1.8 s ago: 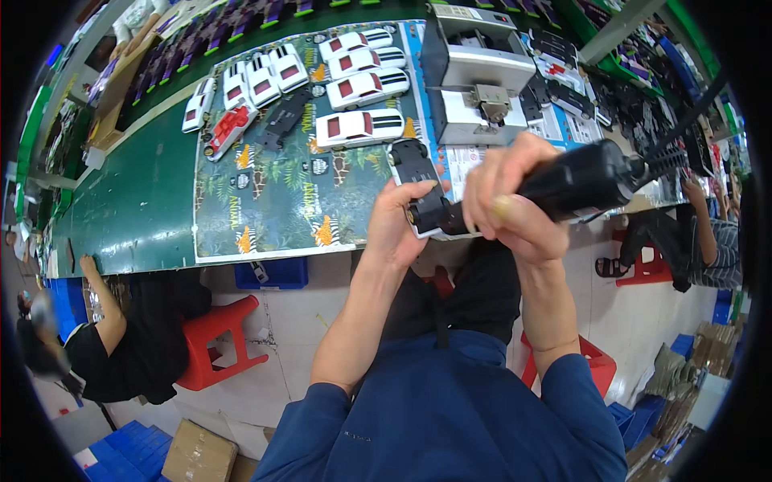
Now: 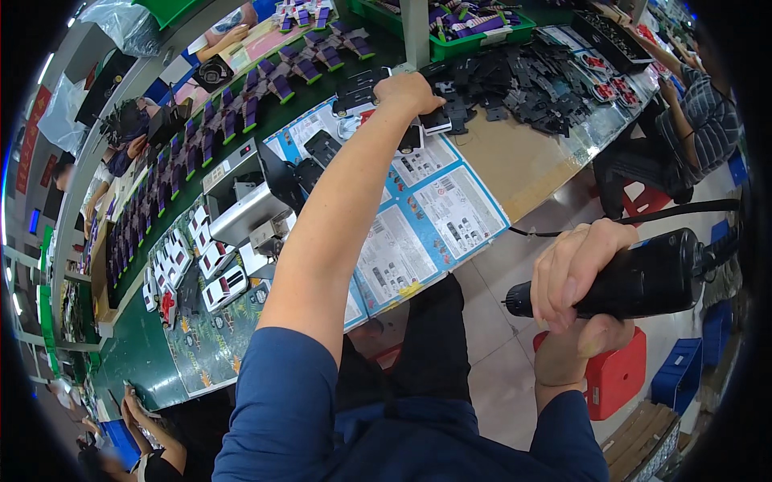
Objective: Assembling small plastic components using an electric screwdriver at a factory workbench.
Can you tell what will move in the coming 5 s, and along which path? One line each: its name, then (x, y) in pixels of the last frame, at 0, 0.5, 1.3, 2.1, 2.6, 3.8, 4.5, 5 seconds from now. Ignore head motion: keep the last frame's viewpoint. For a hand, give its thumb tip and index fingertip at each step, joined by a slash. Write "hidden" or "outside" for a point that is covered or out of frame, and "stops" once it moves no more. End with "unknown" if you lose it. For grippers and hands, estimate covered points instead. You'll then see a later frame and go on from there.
black electric screwdriver: (615, 280) (633, 284) (611, 262) (541, 295) (252, 317) (213, 272) (235, 313) (226, 314)
white toy car with black underside: (324, 148) (324, 148) (334, 157) (218, 230) (238, 341) (264, 336) stops
left hand: (445, 104)/(413, 94) (454, 108)/(413, 99) (340, 149)/(308, 128) (243, 208)/(241, 178) (263, 320)/(259, 302) (283, 317)/(283, 291) (282, 313)/(281, 296) (287, 317)/(285, 299)
right hand: (581, 358)/(580, 287) (592, 366)/(594, 297) (580, 342)/(577, 267) (573, 313)/(550, 271) (236, 298)/(235, 290) (193, 267)/(205, 256) (210, 323)/(216, 316) (202, 329)/(211, 315)

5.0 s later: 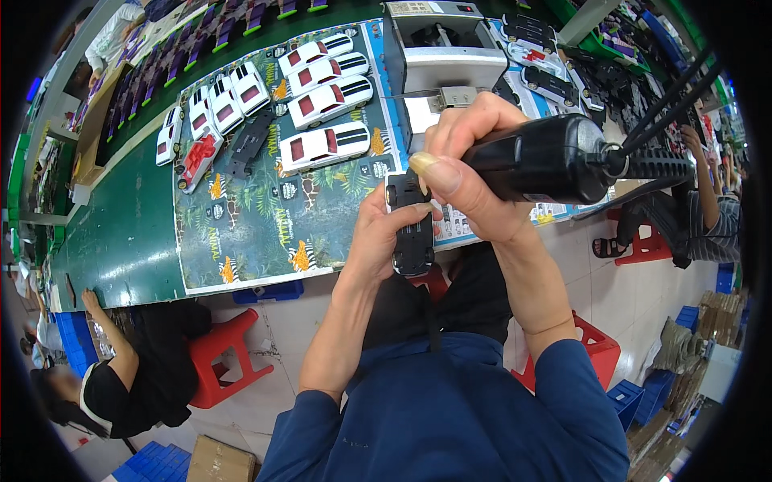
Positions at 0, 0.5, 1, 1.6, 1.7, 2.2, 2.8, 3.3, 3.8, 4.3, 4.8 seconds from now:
black electric screwdriver: (525, 163) (596, 93) (533, 94) (529, 184) (519, 182) (518, 201) (565, 255) (656, 220) (708, 254) (710, 225) (692, 192)
white toy car with black underside: (410, 224) (392, 215) (385, 207) (387, 200) (391, 203) (390, 204) (334, 195) hidden hidden hidden hidden
white toy car with red interior: (549, 84) (549, 84) (549, 84) (549, 84) (549, 84) (549, 84) (549, 84) (549, 84) (547, 86) (550, 105) (550, 183)
left hand: (426, 205)/(422, 183) (406, 223)/(400, 178) (394, 217)/(390, 170) (395, 207)/(394, 170) (399, 201)/(398, 166) (394, 202)/(400, 172) (369, 225)/(337, 172) (199, 217)/(175, 181) (540, 99)/(550, 74) (539, 116)/(557, 95) (571, 176)/(557, 169)
right hand: (407, 174)/(436, 157) (539, 53)/(550, 56) (478, 68)/(488, 94) (438, 204)/(460, 195) (424, 214)/(451, 195) (431, 249)/(451, 214) (579, 299)/(570, 248) (671, 234)/(657, 210) (695, 284)/(698, 250) (702, 241)/(695, 216) (723, 230)/(698, 153)

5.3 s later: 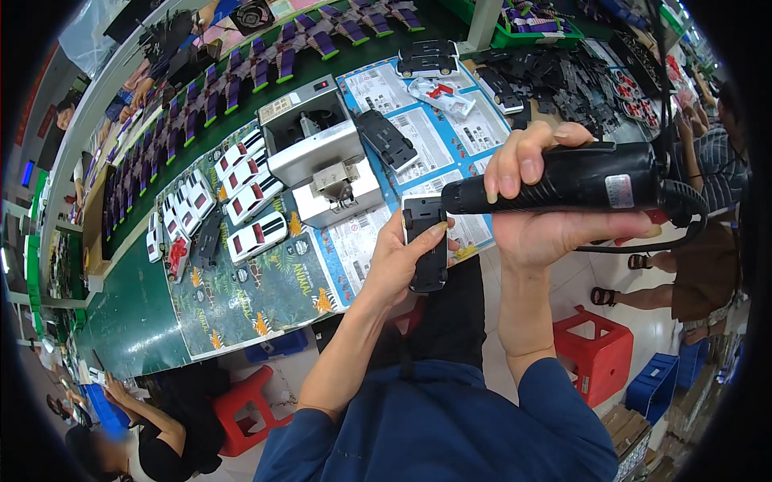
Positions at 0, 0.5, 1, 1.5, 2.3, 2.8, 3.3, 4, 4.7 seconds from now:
black electric screwdriver: (557, 181) (483, 245) (463, 238) (389, 49) (256, 336) (223, 357) (327, 148) (415, 92) (415, 92)
white toy car with red interior: (426, 242) (407, 247) (398, 246) (347, 264) (286, 258) (289, 251) (280, 257) (349, 275) (495, 316)
left hand: (442, 227)/(440, 209) (427, 232)/(418, 208) (418, 229)/(410, 206) (361, 254)/(355, 233) (294, 251)/(285, 218) (299, 240)/(287, 220) (279, 241)/(280, 217) (310, 240)/(357, 225) (487, 229)/(514, 306)
right hand: (645, 257)/(565, 134) (542, 309)/(497, 190) (562, 243)/(502, 168) outside/(423, 2) (411, 282)/(329, 239) (287, 340)/(301, 275) (514, 44)/(412, 36) (432, 141)/(437, 114) (511, 335)/(512, 284)

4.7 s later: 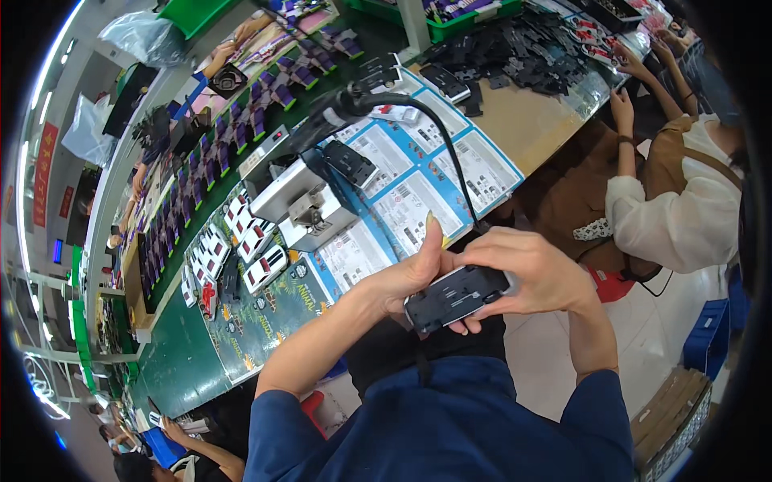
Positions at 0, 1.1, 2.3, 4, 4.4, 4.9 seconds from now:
white toy car with red interior: (457, 296) (332, 116) stops
black toy car chassis plate: hidden (332, 115) (343, 84) (382, 246) stops
small toy wheel axle: hidden hidden hidden (316, 118) (322, 66) (356, 89)
left hand: (425, 215)/(492, 285) (419, 274)/(420, 256) (419, 276)/(419, 257) (396, 243)/(401, 235) stops
right hand: (485, 315)/(464, 261) (337, 130)/(354, 112) (345, 101)/(362, 83) (322, 124)/(329, 112) (317, 53)/(323, 60) (344, 106)/(355, 101)

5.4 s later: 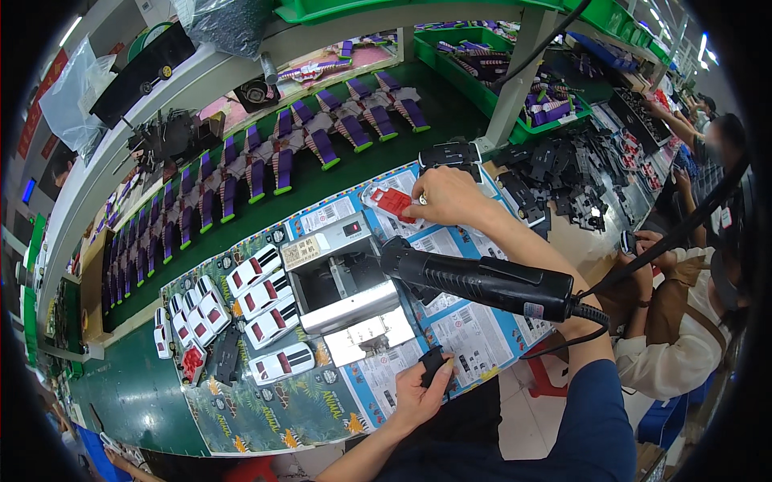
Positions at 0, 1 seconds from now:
small toy wheel axle: (421, 200) (498, 175)
right hand: (409, 215)/(423, 202) (498, 164)/(488, 160)

